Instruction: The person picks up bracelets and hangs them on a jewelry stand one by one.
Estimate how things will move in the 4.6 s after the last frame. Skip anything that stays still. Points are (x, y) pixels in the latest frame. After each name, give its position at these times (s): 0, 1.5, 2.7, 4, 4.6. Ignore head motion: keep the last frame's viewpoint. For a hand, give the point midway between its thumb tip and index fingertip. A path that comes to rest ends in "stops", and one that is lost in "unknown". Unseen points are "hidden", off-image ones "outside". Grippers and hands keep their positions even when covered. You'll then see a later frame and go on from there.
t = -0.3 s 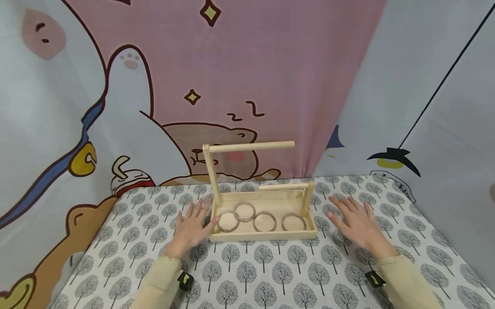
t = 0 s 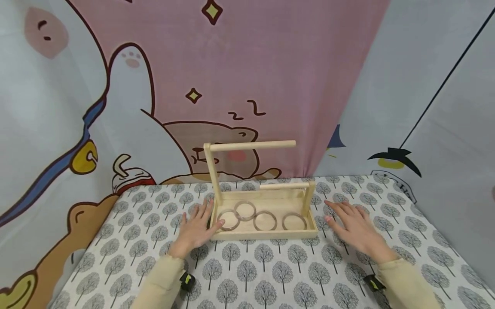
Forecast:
right hand: (332, 210) (269, 215) (238, 209) stops

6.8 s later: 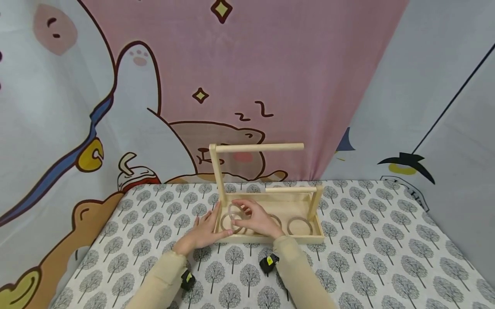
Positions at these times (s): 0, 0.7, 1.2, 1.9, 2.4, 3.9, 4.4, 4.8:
translucent pink bangle bracelet: (236, 213) (232, 211) (232, 207) (233, 203) (236, 197) (262, 188) (270, 187) (282, 188)
right hand: (238, 212) (232, 210) (232, 207) (232, 202) (236, 196) (264, 187) (275, 187) (285, 188)

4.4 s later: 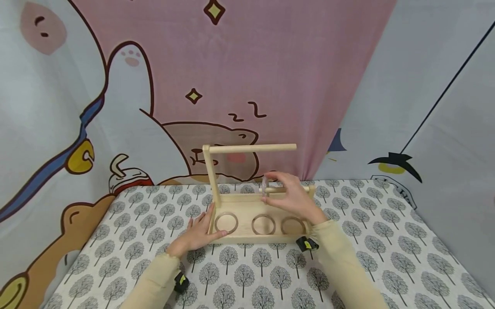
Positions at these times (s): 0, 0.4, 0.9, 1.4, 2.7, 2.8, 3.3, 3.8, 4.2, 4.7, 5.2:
translucent pink bangle bracelet: (264, 187) (275, 188) (290, 186) (297, 188) (296, 194) stops
right hand: (269, 187) (278, 188) (294, 186) (301, 188) (308, 187) (310, 186) (318, 189) (313, 199) (301, 208) (290, 215) (283, 219)

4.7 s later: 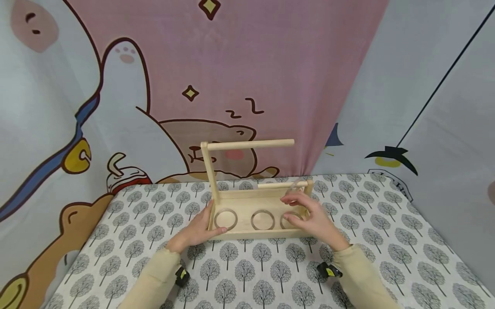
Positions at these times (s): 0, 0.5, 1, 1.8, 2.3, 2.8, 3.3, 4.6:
translucent pink bangle bracelet: (263, 221) (263, 221) (263, 221) (263, 221) (263, 221) (262, 220) (258, 221) (249, 222)
right hand: (289, 210) (282, 215) (278, 218) (271, 219) (268, 218) (264, 217) (258, 218) (247, 222)

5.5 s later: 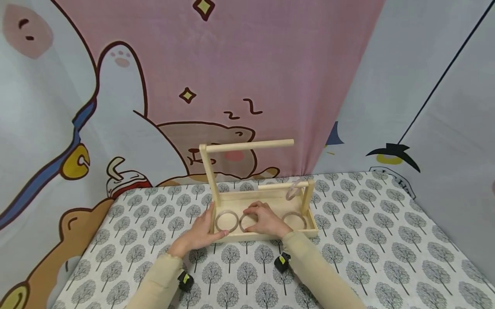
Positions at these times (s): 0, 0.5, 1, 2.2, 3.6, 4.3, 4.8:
translucent pink bangle bracelet: (251, 223) (250, 223) (250, 222) (242, 219) (234, 214) (233, 203) (236, 198)
right hand: (249, 223) (249, 223) (250, 222) (241, 218) (234, 214) (234, 202) (237, 197)

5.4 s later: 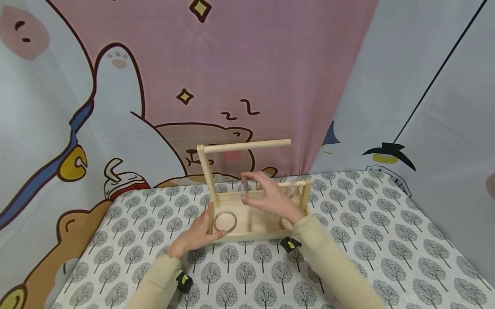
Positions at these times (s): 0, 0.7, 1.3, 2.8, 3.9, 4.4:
translucent pink bangle bracelet: (244, 189) (254, 187) (263, 185) (275, 190) stops
right hand: (246, 187) (256, 184) (265, 183) (280, 185) (306, 184) (317, 188)

